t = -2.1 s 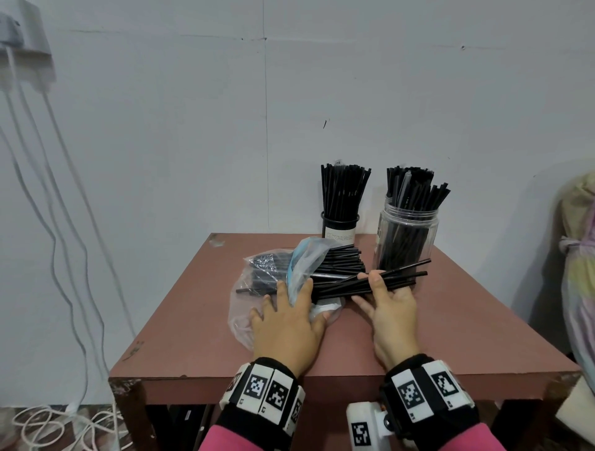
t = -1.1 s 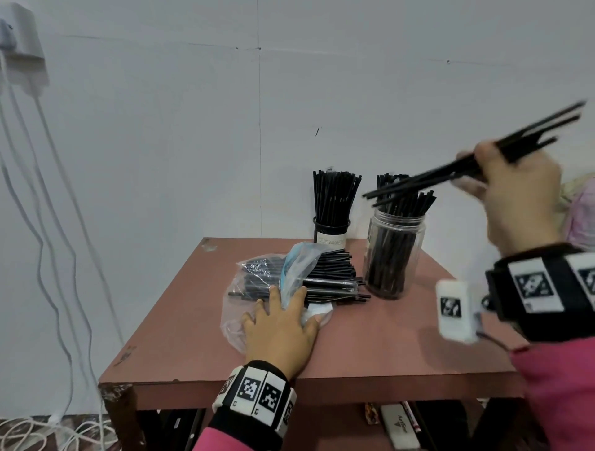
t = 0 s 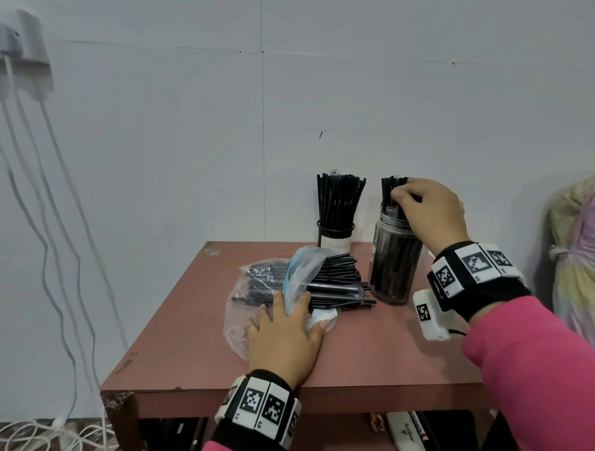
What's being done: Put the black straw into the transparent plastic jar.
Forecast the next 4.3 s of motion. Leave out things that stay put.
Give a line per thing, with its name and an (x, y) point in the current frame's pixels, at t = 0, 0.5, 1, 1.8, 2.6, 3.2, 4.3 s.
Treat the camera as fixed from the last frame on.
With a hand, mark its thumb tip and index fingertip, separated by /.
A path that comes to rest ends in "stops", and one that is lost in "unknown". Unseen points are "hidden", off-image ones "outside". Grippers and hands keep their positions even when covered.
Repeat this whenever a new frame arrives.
bunch of black straws: hidden hidden hidden hidden (333, 303) (331, 298) (350, 296)
right hand: (398, 190)/(391, 190) (403, 184)/(396, 172) (416, 222)/(387, 210) (352, 304)/(351, 294) (354, 292)/(360, 292) (334, 301)/(344, 287) (364, 279)/(362, 281)

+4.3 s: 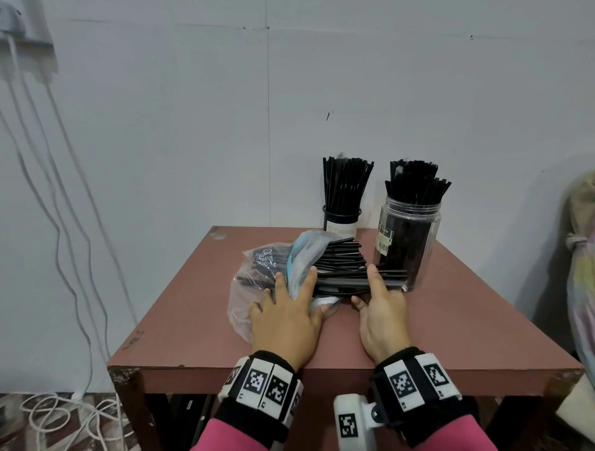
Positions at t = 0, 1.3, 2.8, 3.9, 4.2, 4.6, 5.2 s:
bunch of black straws: (353, 281) (378, 270) (453, 135) (406, 196) hidden hidden hidden
left hand: (322, 302)/(312, 265) (322, 300)/(308, 269) (322, 302)/(312, 279) stops
right hand: (368, 264)/(367, 266) (390, 250)/(392, 249) (441, 118)/(444, 112) (392, 168)/(391, 176) (396, 168)/(383, 173) (393, 313)/(399, 306) (357, 295)/(364, 277)

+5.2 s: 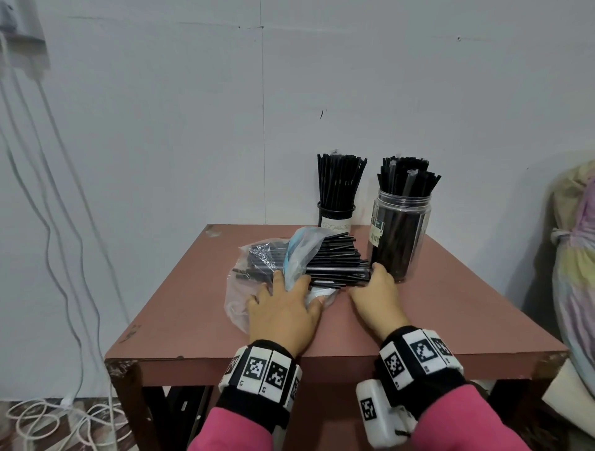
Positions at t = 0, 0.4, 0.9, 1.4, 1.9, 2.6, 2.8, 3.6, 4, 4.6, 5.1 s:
bunch of black straws: hidden hidden (329, 286) (330, 280) (332, 280) (342, 270) (342, 269) (350, 257) (352, 266) stops
left hand: (322, 293)/(308, 273) (323, 293)/(310, 273) (324, 292)/(313, 269) (322, 293)/(313, 261) (319, 291)/(316, 262) (318, 291)/(308, 260) (318, 291)/(308, 260) stops
right hand: (353, 287)/(360, 270) (334, 286)/(349, 260) (323, 291)/(328, 282) (334, 295)/(334, 272) (331, 282)/(334, 264) (352, 264)/(369, 251) (351, 263)/(352, 254) (376, 240)/(374, 241) (363, 250)/(376, 255) (335, 257)/(371, 254) (347, 249)/(347, 260)

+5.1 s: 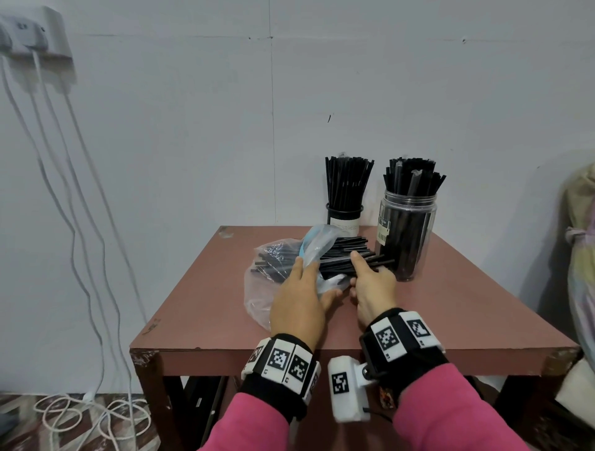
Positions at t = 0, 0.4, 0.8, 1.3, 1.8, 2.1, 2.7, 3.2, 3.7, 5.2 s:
bunch of black straws: (356, 266) (371, 257) (423, 222) (456, 117) (419, 177) hidden hidden hidden hidden hidden
left hand: (339, 286)/(322, 258) (334, 285)/(313, 257) (334, 285)/(313, 259) (336, 285)/(313, 259) (336, 285)/(313, 257) (336, 286)/(313, 257) (336, 281)/(313, 253) (328, 285)/(330, 274) (328, 285)/(328, 264) (313, 283)/(314, 263)
right hand: (355, 248)/(355, 259) (385, 241)/(380, 249) (445, 197)/(437, 213) (466, 84)/(464, 103) (407, 173)/(427, 172) (404, 157)/(424, 117) (374, 259)/(379, 246) (354, 263)/(356, 267) (351, 274)/(356, 272) (333, 291)/(330, 267)

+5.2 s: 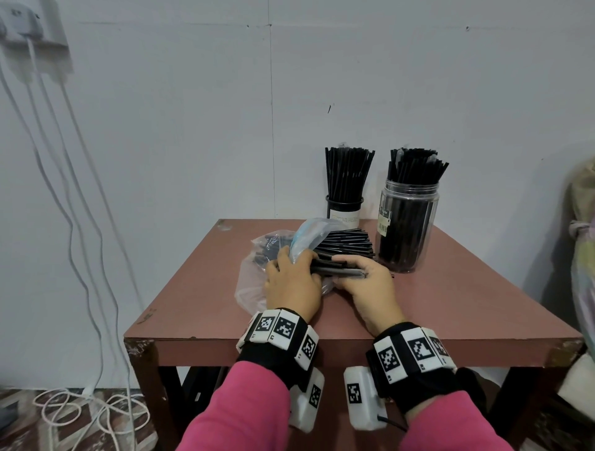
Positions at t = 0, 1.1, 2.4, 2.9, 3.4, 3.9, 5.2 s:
bunch of black straws: (335, 269) (361, 261) (362, 256) (349, 224) (355, 200) (375, 178) (448, 110)
plastic bag of black straws: (298, 258) (298, 258) (300, 256) (303, 234) (300, 224) (293, 220) (300, 243)
left hand: (312, 274)/(313, 254) (323, 269)/(318, 245) (315, 246)/(315, 225) (301, 228)/(288, 192) (291, 219)/(268, 184) (288, 216)/(260, 182) (303, 239)/(284, 201)
right hand: (332, 282)/(330, 257) (376, 246)/(368, 254) (363, 240)/(362, 247) (334, 211)/(333, 220) (368, 174)/(353, 178) (411, 138)/(402, 144) (457, 59)/(455, 65)

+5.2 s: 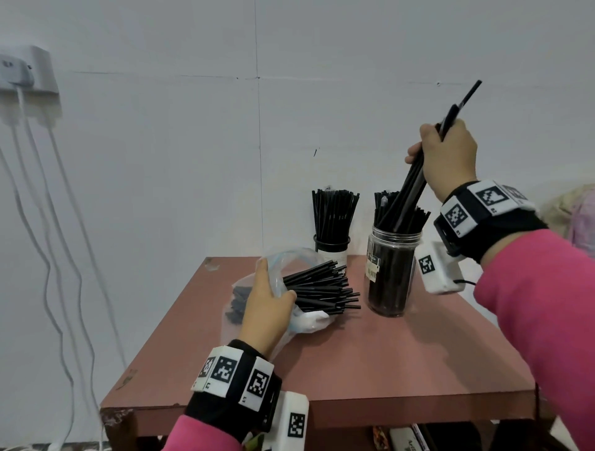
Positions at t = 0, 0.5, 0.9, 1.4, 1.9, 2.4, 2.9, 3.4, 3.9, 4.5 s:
bunch of black straws: (425, 167) (402, 214) hidden hidden hidden hidden hidden hidden hidden hidden
bunch of black straws: hidden hidden hidden hidden hidden hidden hidden (324, 313) (327, 313) (342, 308)
plastic bag of black straws: (288, 294) (285, 304) (285, 304) (285, 305) (283, 308) (281, 309) (282, 311) (280, 310) (279, 310) (291, 313)
left hand: (292, 292)/(272, 252) (292, 313)/(269, 271) (291, 317)/(273, 275) (291, 315)/(270, 275) (294, 318)/(284, 277) (309, 317)/(307, 296) (308, 323)/(307, 289) (310, 320)/(308, 289) (308, 315)/(301, 287) (322, 303)/(322, 283)
right hand: (430, 124)/(429, 130) (390, 198)/(393, 202) (397, 191)/(388, 169) (387, 200)/(384, 190) (328, 313)/(327, 292) (326, 317)/(323, 305) (339, 310)/(331, 298) (341, 300)/(337, 302) (324, 316)/(325, 302) (340, 303)/(340, 298)

